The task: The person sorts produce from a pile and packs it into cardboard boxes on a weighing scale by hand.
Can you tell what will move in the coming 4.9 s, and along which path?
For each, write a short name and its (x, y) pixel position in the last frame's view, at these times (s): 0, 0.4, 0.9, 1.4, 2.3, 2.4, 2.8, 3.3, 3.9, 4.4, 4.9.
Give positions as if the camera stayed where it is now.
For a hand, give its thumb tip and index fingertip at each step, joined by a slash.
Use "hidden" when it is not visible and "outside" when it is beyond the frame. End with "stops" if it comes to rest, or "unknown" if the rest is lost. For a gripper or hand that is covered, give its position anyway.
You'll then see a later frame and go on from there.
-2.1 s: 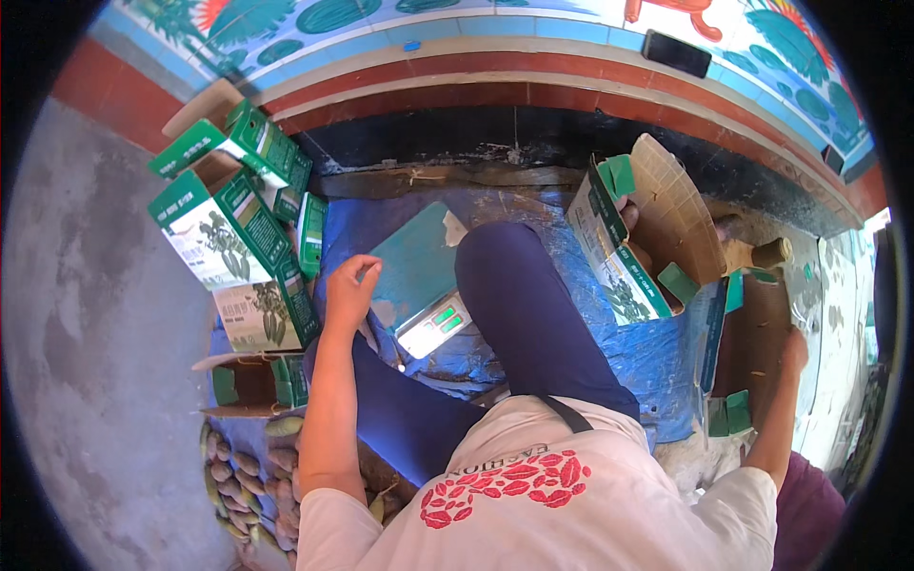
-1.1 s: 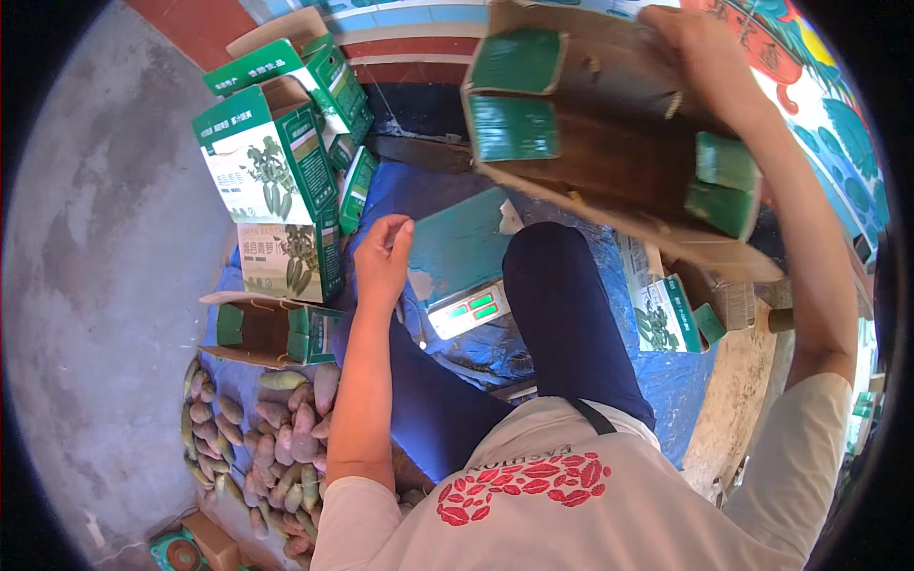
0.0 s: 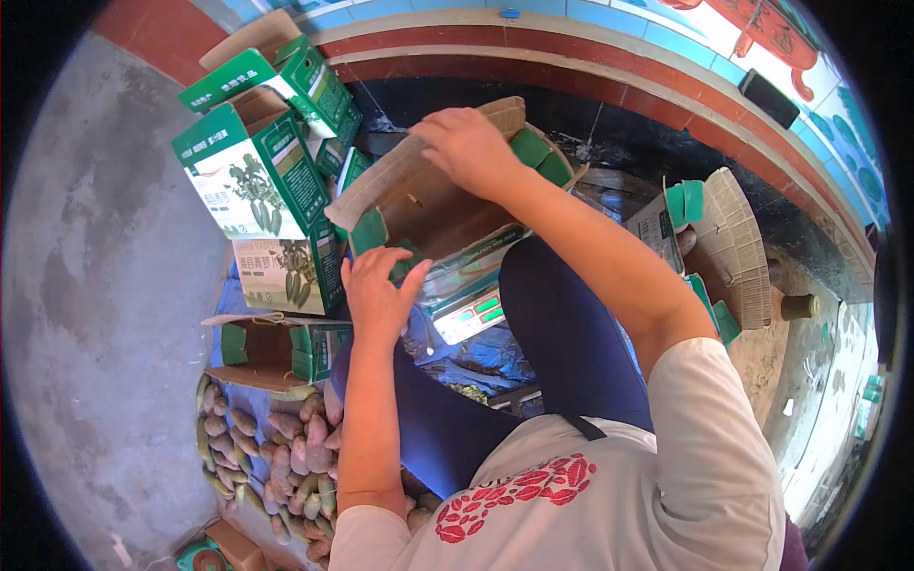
large open green cardboard box: (454, 207) (486, 191) (471, 197) (473, 199) (475, 197) (478, 196) (467, 199) (448, 217) (449, 222) (452, 216) (450, 207)
green cardboard box with sweet potatoes: (703, 257) (703, 257) (703, 257) (705, 262) (723, 327) (729, 347) (740, 381) (700, 408) (700, 408) hidden hidden
left hand: (429, 269)/(407, 260) (432, 272)/(413, 266) (425, 274)/(413, 255) (429, 279)/(422, 259) (435, 272)/(427, 257) (436, 271)/(429, 258) (429, 269)/(428, 267) (432, 276)/(425, 273) (443, 265)/(432, 265) stops
right hand: (431, 153)/(420, 131) (601, 122)/(602, 122) (614, 172)/(613, 175) (626, 225)/(627, 221) (655, 321)/(656, 318) (666, 345)/(668, 340) (687, 388)/(691, 383) (635, 166)/(631, 151) (493, 260)/(485, 246) (483, 256)/(488, 243) (483, 252)/(485, 236)

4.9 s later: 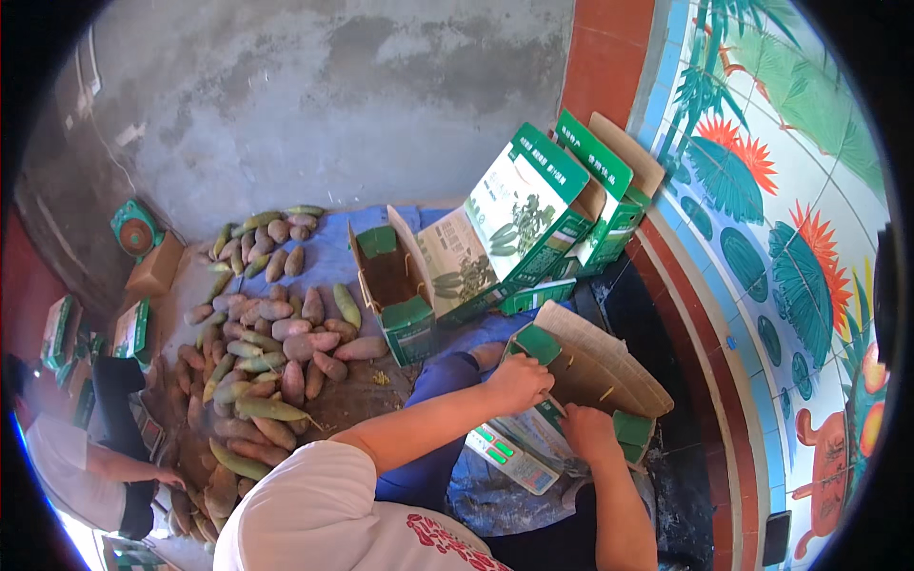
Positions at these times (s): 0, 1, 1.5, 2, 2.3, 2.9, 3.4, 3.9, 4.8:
left hand: (544, 395)/(542, 390) (537, 396)/(541, 391) (538, 398)/(541, 391) (538, 398)/(542, 392) (537, 397)/(542, 391) (540, 403)/(542, 395) (540, 403)/(541, 392) (552, 399)/(547, 389) (562, 408)/(555, 402)
right hand: (563, 423)/(574, 419) (558, 422)/(568, 419) (559, 424)/(569, 420) (567, 421)/(568, 420) (571, 419)/(571, 418) (570, 423)/(572, 421) (560, 421)/(569, 417) (555, 426)/(565, 418) (553, 457)/(566, 437)

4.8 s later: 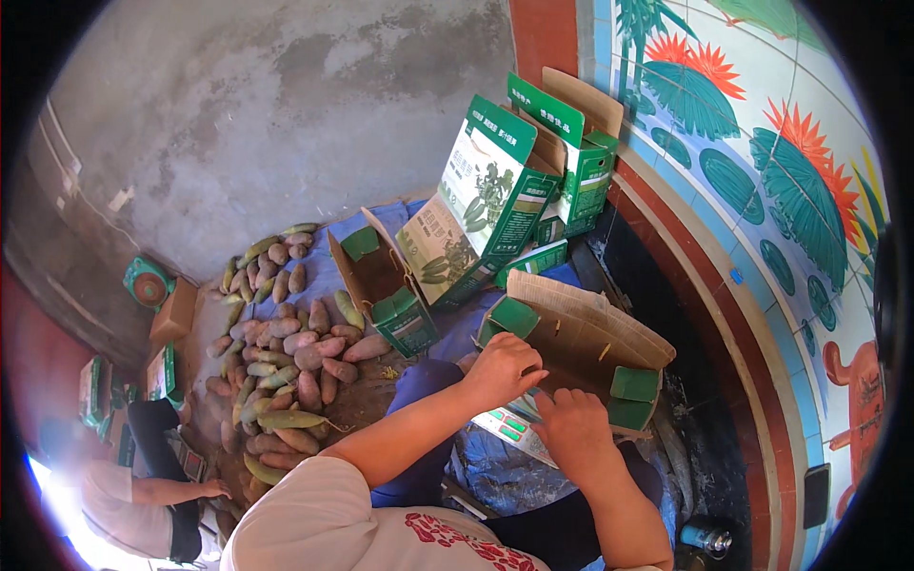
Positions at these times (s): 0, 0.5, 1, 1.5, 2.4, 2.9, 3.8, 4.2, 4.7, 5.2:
large open green cardboard box: (576, 353) (574, 353) (575, 351) (578, 349) (559, 350) (556, 355) (556, 349) (555, 350) (566, 358) (573, 354)
green radish with thin root tail: (290, 420) (290, 420) (290, 420) (290, 420) (290, 420) (290, 415) (298, 415) (376, 413) (388, 421) (407, 380)
left hand: (546, 376)/(537, 371) (557, 368)/(559, 363) (559, 364)/(560, 358) (498, 337)/(498, 331) (381, 468)/(377, 467) (345, 436)/(338, 426) (341, 429)/(339, 422) (361, 405)/(356, 404) (376, 421)/(374, 422) (378, 393)/(369, 397)
right hand: (541, 429)/(550, 407) (549, 413)/(556, 394) (555, 402)/(563, 387) (550, 402)/(562, 393) (558, 405)/(563, 388) (565, 402)/(567, 386) (568, 392)/(570, 376) (557, 398)/(560, 382) (542, 406)/(554, 397) (532, 403)/(543, 396)

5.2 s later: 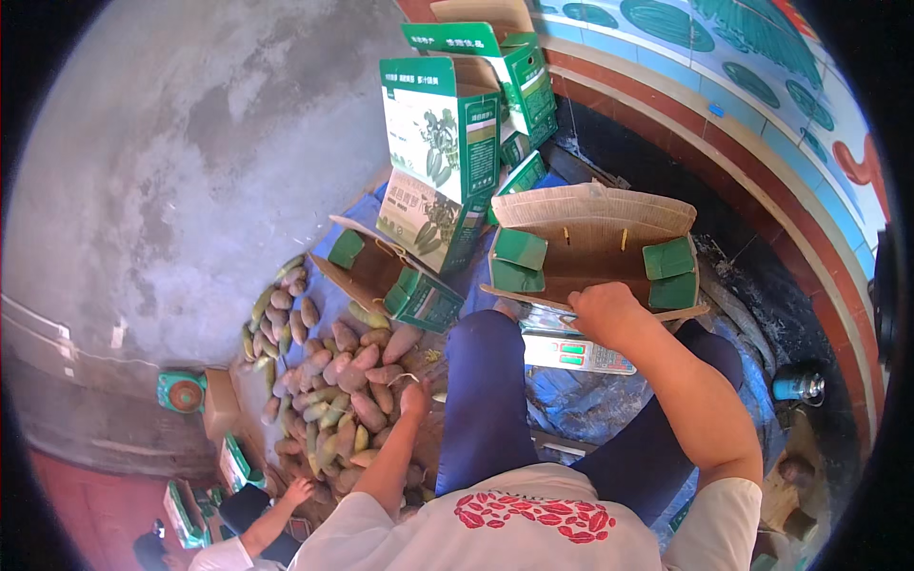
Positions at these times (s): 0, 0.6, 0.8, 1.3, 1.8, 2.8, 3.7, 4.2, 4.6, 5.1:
green radish with thin root tail: (446, 356) (434, 234) (537, 251) (591, 277) (634, 281) hidden hidden hidden hidden hidden
left hand: (430, 382)/(424, 389) (354, 247)/(376, 244) (449, 228)/(470, 234) (567, 252)/(563, 260) (612, 256)/(613, 266) (503, 242)/(506, 238) (468, 422)/(460, 423) (476, 438)/(472, 438) (474, 435)/(470, 441) (470, 440)/(465, 442)
right hand: (576, 324)/(584, 312) (581, 320)/(577, 316) (579, 322)/(576, 317) (576, 321)/(573, 318) (577, 319)/(575, 313) (578, 313)/(576, 307) (590, 311)/(587, 307) stops

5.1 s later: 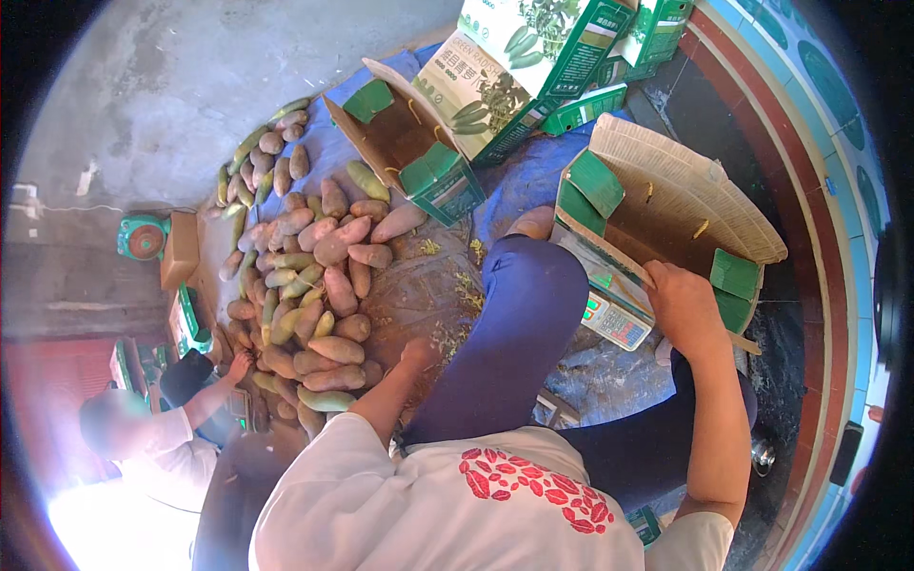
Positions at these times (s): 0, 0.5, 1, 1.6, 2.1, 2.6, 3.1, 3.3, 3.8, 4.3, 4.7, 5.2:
plump brown sweet potato: (337, 348) (337, 348) (337, 348) (337, 348) (347, 353) (385, 360) (424, 269) (436, 203) (630, 199) (649, 255) stops
left hand: (439, 350)/(432, 349) (445, 349)/(440, 350) (434, 342)/(431, 342) (346, 346)/(330, 334) (342, 367)/(326, 349) (402, 365)/(384, 365) (429, 290)/(415, 300) (434, 233)/(424, 230) (606, 222)/(586, 174) (628, 229)/(613, 213) (530, 201)/(528, 187) (442, 282)/(435, 277)

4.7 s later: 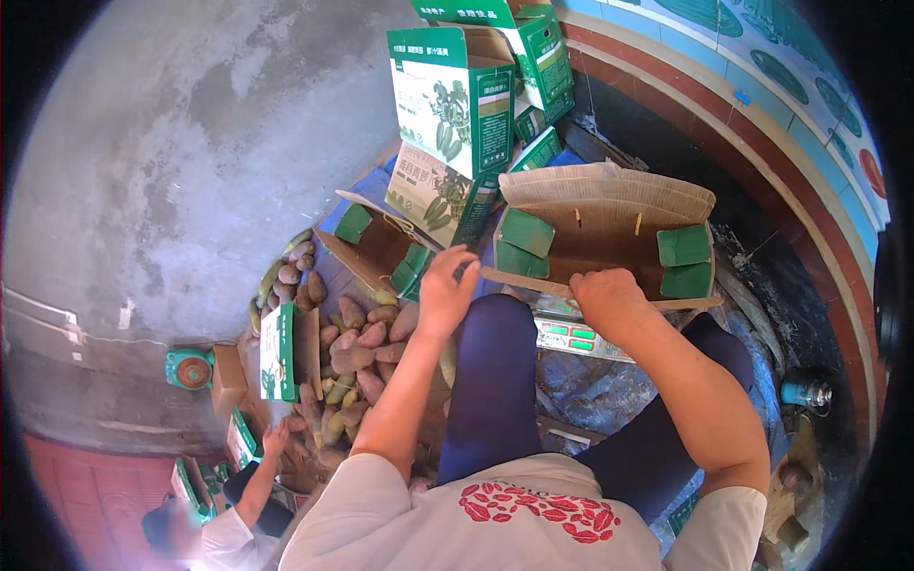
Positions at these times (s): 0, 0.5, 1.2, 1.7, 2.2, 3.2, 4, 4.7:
large open green cardboard box: (606, 243) (604, 245) (599, 248) (587, 246) (592, 247) (600, 242) (606, 239) (608, 237)
long green radish: (448, 363) (448, 363) (446, 349) (440, 352) (453, 355) (438, 348) (490, 250) (650, 271)
left hand: (479, 268)/(475, 258) (457, 359)/(452, 357) (476, 395)/(455, 383) (472, 390)/(447, 388) (484, 394)/(475, 397) (444, 367)/(451, 373) (412, 289)/(429, 289) (586, 246)/(581, 255)
right hand: (591, 299)/(590, 293) (599, 298)/(596, 293) (608, 310)/(607, 301) (606, 312)/(601, 296) (608, 311)/(602, 293) (602, 312)/(598, 303) (584, 301)/(582, 293) (582, 312)/(580, 301)

